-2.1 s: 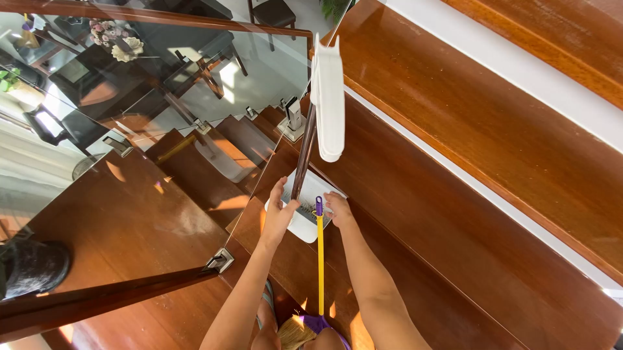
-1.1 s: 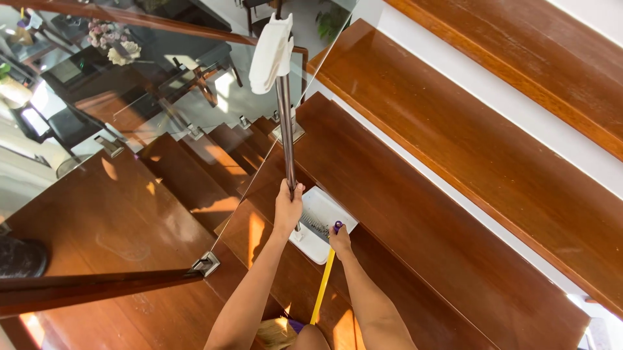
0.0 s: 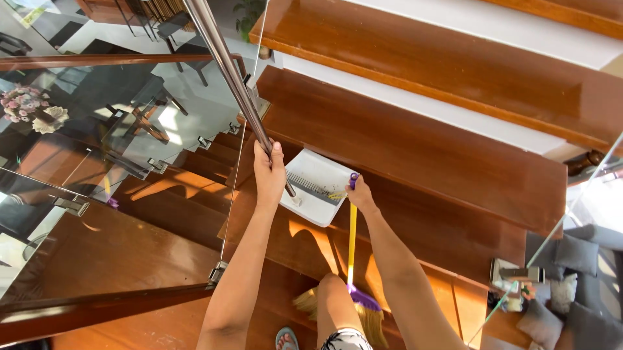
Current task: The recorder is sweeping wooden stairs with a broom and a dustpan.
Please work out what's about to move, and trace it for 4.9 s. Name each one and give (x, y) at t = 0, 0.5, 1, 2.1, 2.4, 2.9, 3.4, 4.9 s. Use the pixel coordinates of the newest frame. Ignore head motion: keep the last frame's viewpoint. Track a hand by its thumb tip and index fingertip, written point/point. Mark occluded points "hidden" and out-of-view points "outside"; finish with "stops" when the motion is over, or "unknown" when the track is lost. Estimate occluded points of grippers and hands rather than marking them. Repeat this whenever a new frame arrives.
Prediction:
white long-handled dustpan: (311, 187) (315, 250) (290, 275) (290, 281) (281, 281) (290, 285) (296, 298) (285, 279)
yellow and purple straw broom: (351, 248) (364, 294) (393, 343) outside outside (475, 337) outside outside
left hand: (277, 142)/(276, 146) (271, 191)/(270, 191) (261, 218)/(259, 222) (266, 228)/(265, 232) (250, 237)/(249, 238) (244, 228)/(245, 241) (235, 246)/(240, 262) (262, 241)/(266, 247)
right hand: (346, 185)/(352, 178) (367, 205)/(378, 198) (424, 215)/(435, 219) (480, 260)/(467, 286) outside (588, 271)/(555, 282) (599, 263)/(568, 262) (334, 180)/(340, 192)

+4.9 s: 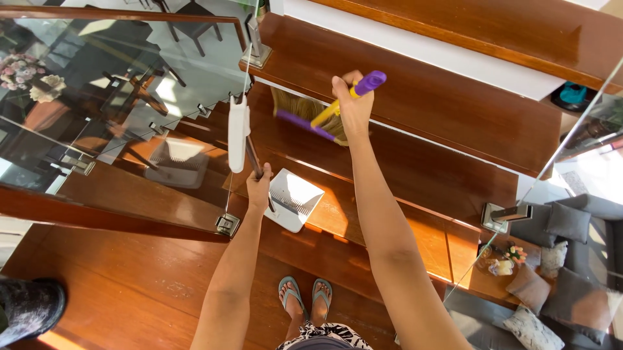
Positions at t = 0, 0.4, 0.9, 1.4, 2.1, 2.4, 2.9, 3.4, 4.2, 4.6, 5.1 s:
white long-handled dustpan: (289, 199) (288, 200) (287, 202) (290, 203) (289, 208) (292, 207) (293, 207) (294, 209) (278, 215) (262, 218) (271, 235)
yellow and purple straw broom: (329, 111) (344, 119) (328, 117) (323, 121) (375, 110) (365, 143) (379, 151) (382, 157) (350, 168) (332, 203) (352, 293)
left hand: (267, 164)/(271, 171) (271, 138)/(271, 142) (260, 148)/(257, 163) (261, 148)/(261, 157) (263, 152)/(263, 167) (269, 150)/(269, 161) (270, 149)/(268, 162) (273, 152)/(268, 151) (283, 158)/(278, 174) (280, 174)/(272, 181) (276, 197)/(274, 208)
right hand: (335, 76)/(340, 89) (388, 49)/(382, 81) (357, 51)/(359, 79) (350, 56)/(351, 81) (435, 57)/(423, 90) (410, 76)/(408, 96) (429, 96)/(425, 116) (428, 104)/(434, 117) (353, 163)/(350, 159) (323, 225)/(326, 242) (339, 349)/(344, 348)

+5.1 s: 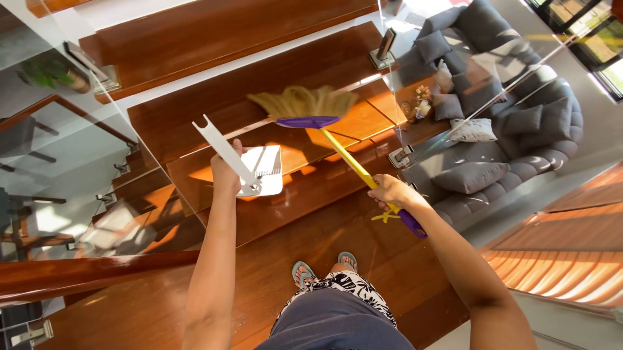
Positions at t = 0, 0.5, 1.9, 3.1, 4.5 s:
white long-handled dustpan: (260, 171) (319, 178) (233, 233) (226, 243) (343, 250)
yellow and purple straw broom: (346, 156) (414, 149) (226, 189) (306, 192) (385, 203)
left hand: (237, 140)/(243, 152) (290, 158)/(291, 174) (217, 236)/(222, 242) (167, 209)/(207, 207) (304, 279)/(297, 265)
right hand: (369, 193)/(371, 191) (425, 176)/(421, 178) (247, 204)/(250, 202) (332, 223)/(330, 209) (389, 217)/(389, 222)

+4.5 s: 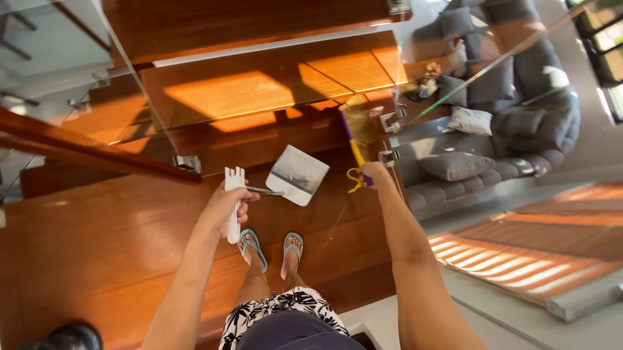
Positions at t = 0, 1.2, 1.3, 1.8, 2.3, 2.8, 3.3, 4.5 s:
white long-handled dustpan: (295, 176) (167, 220) (177, 225) (251, 215) (298, 211) (297, 204) (284, 185) (147, 219)
yellow and purple straw broom: (357, 154) (231, 191) (252, 208) (371, 270) (318, 257) (383, 288) (375, 214) (249, 235)
left hand: (247, 193)/(244, 182) (153, 243)/(154, 228) (157, 242)/(159, 227) (217, 224)/(219, 214) (273, 213)/(277, 204) (254, 190)/(254, 184) (232, 189)/(233, 180) (85, 231)/(88, 222)
right hand: (358, 169)/(357, 173) (267, 206)/(259, 197) (292, 226)/(286, 213) (369, 307)/(369, 304) (312, 288)/(314, 286) (383, 332)/(384, 327) (369, 229)/(370, 233) (253, 263)/(257, 265)

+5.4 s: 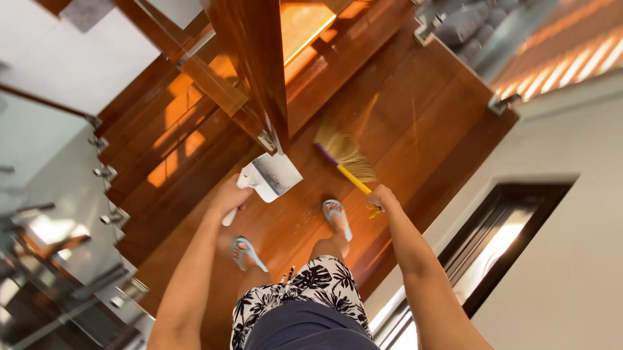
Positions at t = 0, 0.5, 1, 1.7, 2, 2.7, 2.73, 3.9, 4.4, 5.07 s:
white long-handled dustpan: (273, 176) (273, 193) (271, 196) (292, 211) (298, 216) (266, 228) (264, 230) (254, 226) (247, 229) (205, 195)
yellow and purple straw broom: (351, 177) (362, 208) (318, 240) (361, 235) (360, 253) (301, 318) (296, 319) (266, 322) (274, 304) (192, 306)
left hand: (252, 188)/(248, 180) (239, 194)/(245, 186) (246, 189)/(252, 181) (268, 193)/(279, 186) (282, 196)/(290, 190) (284, 216)/(291, 214) (283, 218)/(289, 216) (287, 225)/(286, 220) (279, 229)/(270, 222) (252, 180)/(238, 174)
right hand: (369, 200)/(374, 199) (374, 244)/(381, 233) (325, 280)/(334, 272) (347, 265)/(351, 263) (350, 279)/(352, 276) (273, 328)/(281, 330) (270, 325)/(276, 327) (267, 322)/(272, 331) (276, 306)/(274, 310) (178, 349)/(185, 341)

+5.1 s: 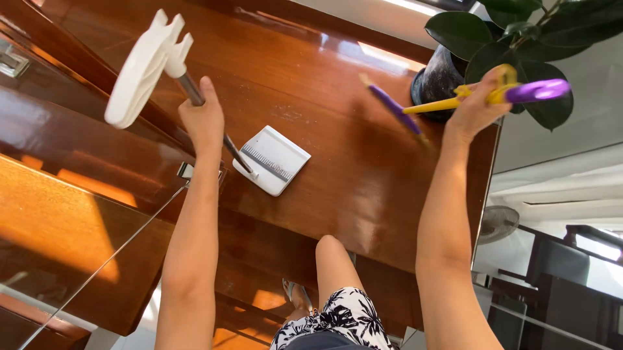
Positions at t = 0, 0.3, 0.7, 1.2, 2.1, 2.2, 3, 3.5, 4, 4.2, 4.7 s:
white long-handled dustpan: (271, 161) (262, 196) (263, 208) (287, 217) (356, 219) (369, 222) (348, 258) (288, 299) (263, 332) (257, 316) (250, 299)
yellow and purple straw broom: (431, 106) (367, 161) (446, 169) (422, 193) (453, 166) (459, 185) (512, 213) (397, 178) (380, 194) (370, 154) (307, 229)
left hand: (205, 76)/(210, 111) (201, 107)/(203, 143) (220, 119)/(216, 153) (253, 128)/(247, 158) (343, 140)/(330, 171) (357, 147)/(343, 176) (279, 182)/(278, 211) (165, 276)/(181, 305) (151, 323)/(173, 345) (154, 312)/(176, 332) (155, 300)/(172, 317)
right hand: (496, 70)/(481, 77) (421, 120)/(417, 119) (554, 156)/(525, 175) (537, 175)/(505, 189) (450, 174)/(449, 177) (452, 192)/(454, 198) outside (392, 156)/(393, 173) (416, 140)/(408, 165) (381, 120)/(379, 136) (325, 187)/(327, 201)

